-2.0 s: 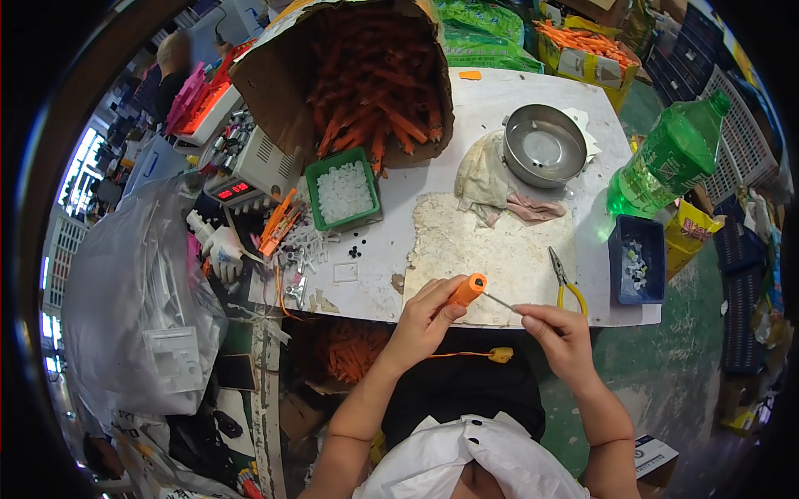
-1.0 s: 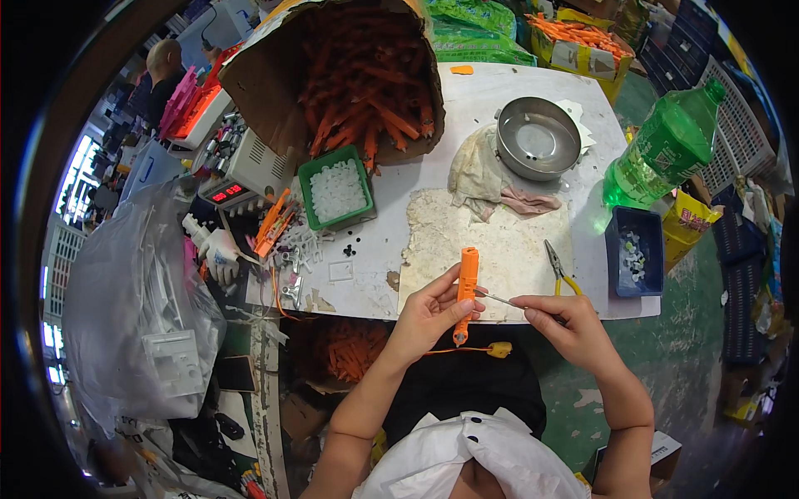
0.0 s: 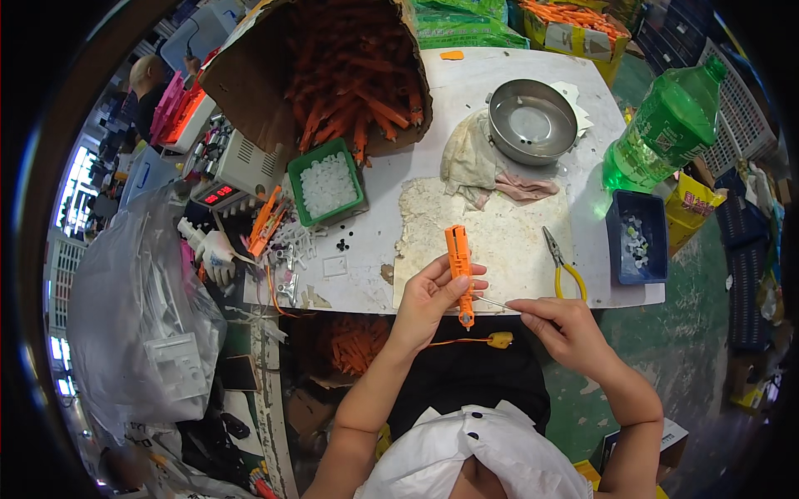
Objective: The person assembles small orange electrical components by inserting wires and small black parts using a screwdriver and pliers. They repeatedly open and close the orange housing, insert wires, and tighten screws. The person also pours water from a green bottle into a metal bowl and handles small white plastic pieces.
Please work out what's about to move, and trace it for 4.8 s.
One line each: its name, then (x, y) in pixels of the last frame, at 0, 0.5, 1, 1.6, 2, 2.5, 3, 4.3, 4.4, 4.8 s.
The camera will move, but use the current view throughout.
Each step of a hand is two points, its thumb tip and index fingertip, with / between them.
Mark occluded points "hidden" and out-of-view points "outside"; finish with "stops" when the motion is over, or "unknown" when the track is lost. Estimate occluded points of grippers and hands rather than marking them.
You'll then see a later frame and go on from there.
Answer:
orange housing cover half: (460, 277) (461, 273) (459, 262) (457, 265) (449, 256) (465, 275) (493, 228) stops
orange housing base with mechanism: (468, 279) (469, 275) (466, 263) (461, 267) (447, 263) (466, 282) stops
thin screwdriver with clear and blue handle: (507, 307) (501, 309) (507, 301) (499, 304) (541, 222) (567, 208) stops
right hand: (527, 318)/(513, 306) (525, 334)/(511, 309) (524, 316)/(513, 302) (530, 327)/(514, 304) (559, 246)/(550, 227) (482, 295)/(479, 268) (503, 252)/(506, 225) (473, 301)/(473, 277) stops

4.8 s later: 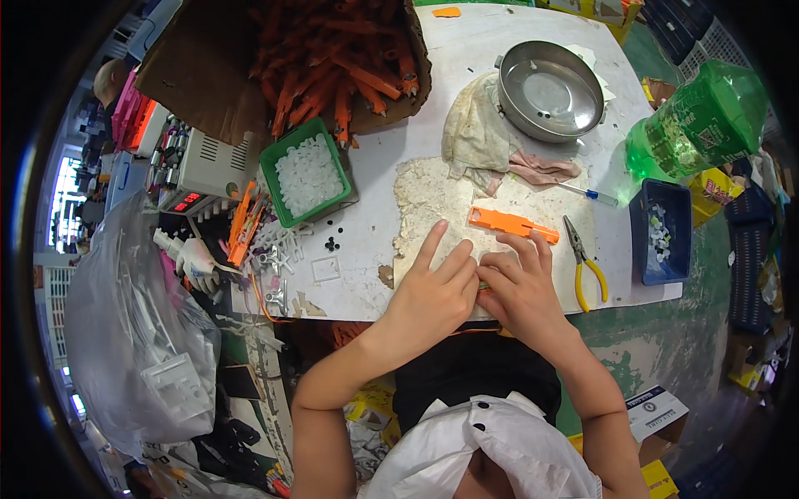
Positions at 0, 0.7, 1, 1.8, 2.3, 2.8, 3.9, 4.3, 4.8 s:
small light green plastic piece: (469, 295) (463, 315) (478, 334) hidden hidden hidden hidden hidden hidden
left hand: (463, 294)/(464, 277) (455, 314)/(452, 309) (466, 333)/(467, 328) (576, 230)/(577, 203) (287, 203)/(282, 199) (298, 199)/(293, 198) (482, 351)/(468, 343) (486, 347)/(475, 338) (486, 346)/(475, 335)
right hand: (480, 300)/(480, 273) (467, 329)/(476, 307) (481, 332)/(483, 326) (616, 367)/(614, 355) (535, 354)/(543, 346) (520, 352)/(526, 347) (489, 340)/(479, 333) (497, 346)/(488, 333) (488, 349)/(496, 339)

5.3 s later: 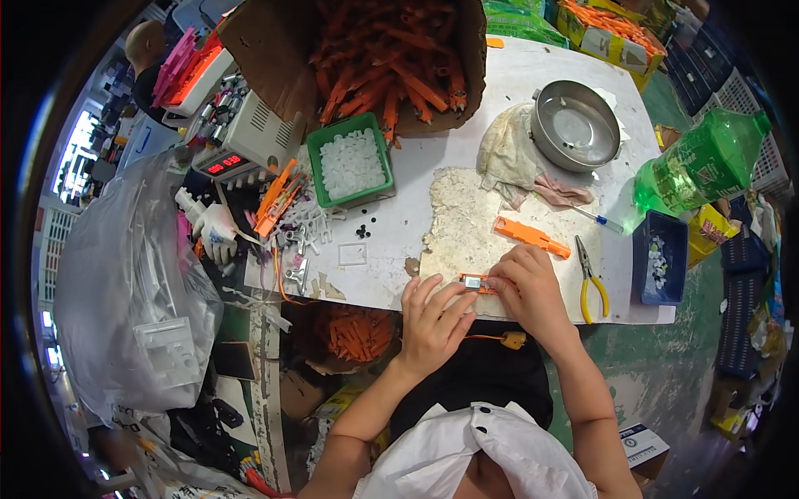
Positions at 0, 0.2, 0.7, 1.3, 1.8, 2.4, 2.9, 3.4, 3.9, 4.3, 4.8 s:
small silver motor: (472, 282) (473, 285) (474, 284) (470, 283) (470, 316) (483, 326) (475, 313) (468, 284) stops
left hand: (470, 316)/(471, 296) (480, 319)/(484, 294) (479, 318)/(481, 292) (462, 295)/(465, 277) (467, 324)/(466, 301) (480, 336)/(478, 311) (469, 321)/(469, 300) (458, 291)/(464, 275) (453, 292)/(457, 274) (447, 294)/(443, 262) (428, 297)/(416, 264)
right hand: (493, 284)/(497, 276) (494, 283)/(498, 276) (493, 285)/(496, 273) (489, 301)/(492, 277) (481, 335)/(494, 314) (487, 341)/(498, 326) (494, 330)/(505, 316) (528, 325)/(536, 317) (540, 348)/(542, 347) (559, 280)/(566, 270) (536, 257)/(540, 231)

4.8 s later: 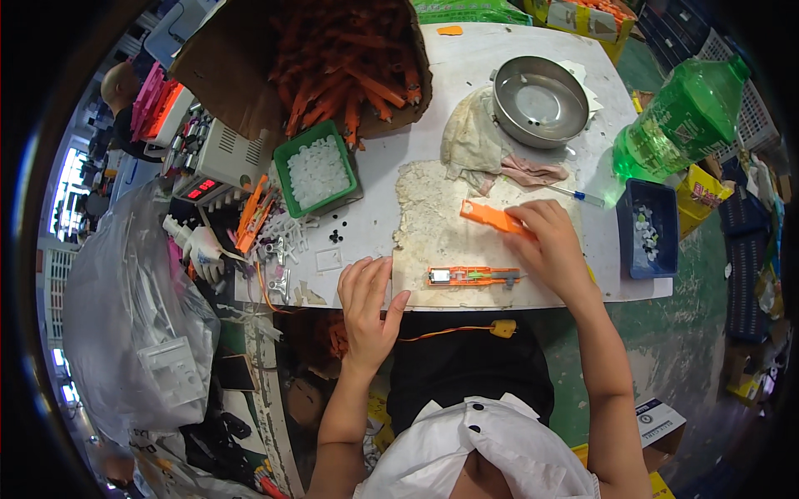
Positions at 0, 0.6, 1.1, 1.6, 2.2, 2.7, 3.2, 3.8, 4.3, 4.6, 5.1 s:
orange housing cover half: (499, 221) (467, 277) (478, 277) (476, 277) (476, 273) (474, 275) (479, 281) (499, 326) (511, 334) (505, 346) (494, 334)
orange housing base with mechanism: (473, 276) (468, 284) (479, 284) (477, 285) (476, 279) (474, 281) (477, 289) (498, 331) (514, 337) (507, 347) (497, 335)
left hand: (405, 293)/(388, 262) (433, 292)/(428, 264) (440, 288)/(441, 267) (442, 294)/(442, 272) (442, 283)/(439, 264) (442, 283)/(438, 268) (441, 291)/(440, 273) (466, 340)/(452, 333) (500, 356)/(505, 326) (501, 341)/(517, 333) (493, 353)/(501, 314)
right hand: (512, 241)/(512, 215) (489, 293)/(482, 267) (503, 287)/(508, 267) (504, 281)/(525, 268) (481, 276)/(501, 257) (468, 271)/(483, 254) (506, 296)/(512, 274) (553, 315)/(525, 310) (537, 304)/(515, 307) (513, 304)/(499, 315) (494, 283)/(480, 298)

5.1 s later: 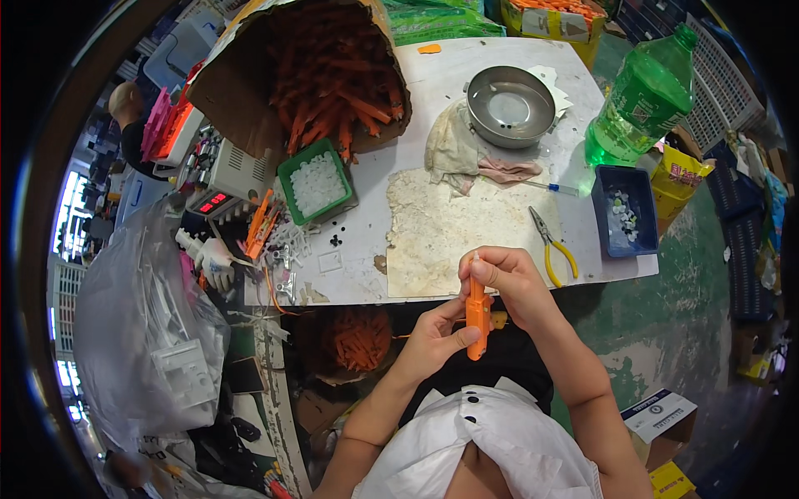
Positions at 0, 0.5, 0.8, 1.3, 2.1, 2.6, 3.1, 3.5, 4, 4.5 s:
orange housing cover half: (477, 312) (423, 295) (421, 292) (331, 288) (406, 269) (419, 267) (432, 263) (449, 267) (464, 258) (532, 162)
orange housing base with mechanism: (481, 314) (427, 296) (425, 293) (332, 294) (404, 273) (417, 271) (429, 267) (446, 271) (461, 260) (529, 164)
yellow power connector with wire: (498, 319) (494, 320) (496, 318) (513, 341) (493, 305) (509, 298) (511, 298) (499, 310) (503, 302) (546, 208)
left hand: (480, 333)/(487, 300) (412, 311)/(442, 283) (411, 307)/(437, 278) (356, 292)/(344, 272) (399, 287)/(416, 259) (418, 283)/(428, 255) (433, 272)/(439, 254) (465, 282)/(454, 259) (480, 271)/(465, 251) (448, 242)/(428, 220)
right hand: (472, 265)/(462, 281) (499, 333)/(500, 323) (496, 330)/(503, 309) (507, 353)/(515, 332) (464, 319)/(471, 299) (478, 312)/(501, 267) (501, 298)/(498, 289) (462, 324)/(487, 294) (477, 297)/(495, 289) (532, 196)/(543, 199)

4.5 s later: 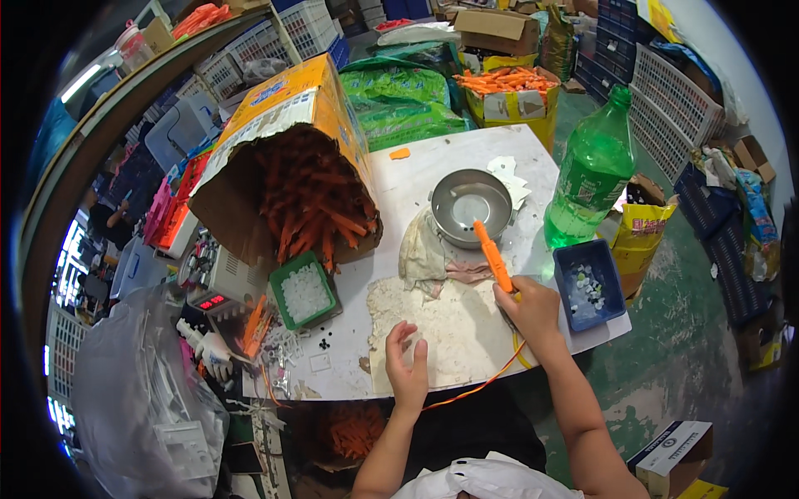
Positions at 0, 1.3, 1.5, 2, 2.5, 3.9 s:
orange housing cover half: (494, 258) (491, 256) (491, 255) (490, 256) (493, 262) (477, 253)
orange housing base with mechanism: (492, 261) (488, 257) (489, 257) (487, 258) (491, 264) (474, 256)
left hand: (423, 341)/(404, 323) (431, 343)/(431, 334) (439, 334)/(436, 321) (437, 200)/(425, 194) (430, 198)/(427, 194) (420, 201)/(412, 193)
right hand: (497, 290)/(509, 290) (495, 286)/(509, 291) (494, 285)/(508, 290) (492, 285)/(505, 287) (494, 292)/(510, 297) (486, 281)/(483, 290)

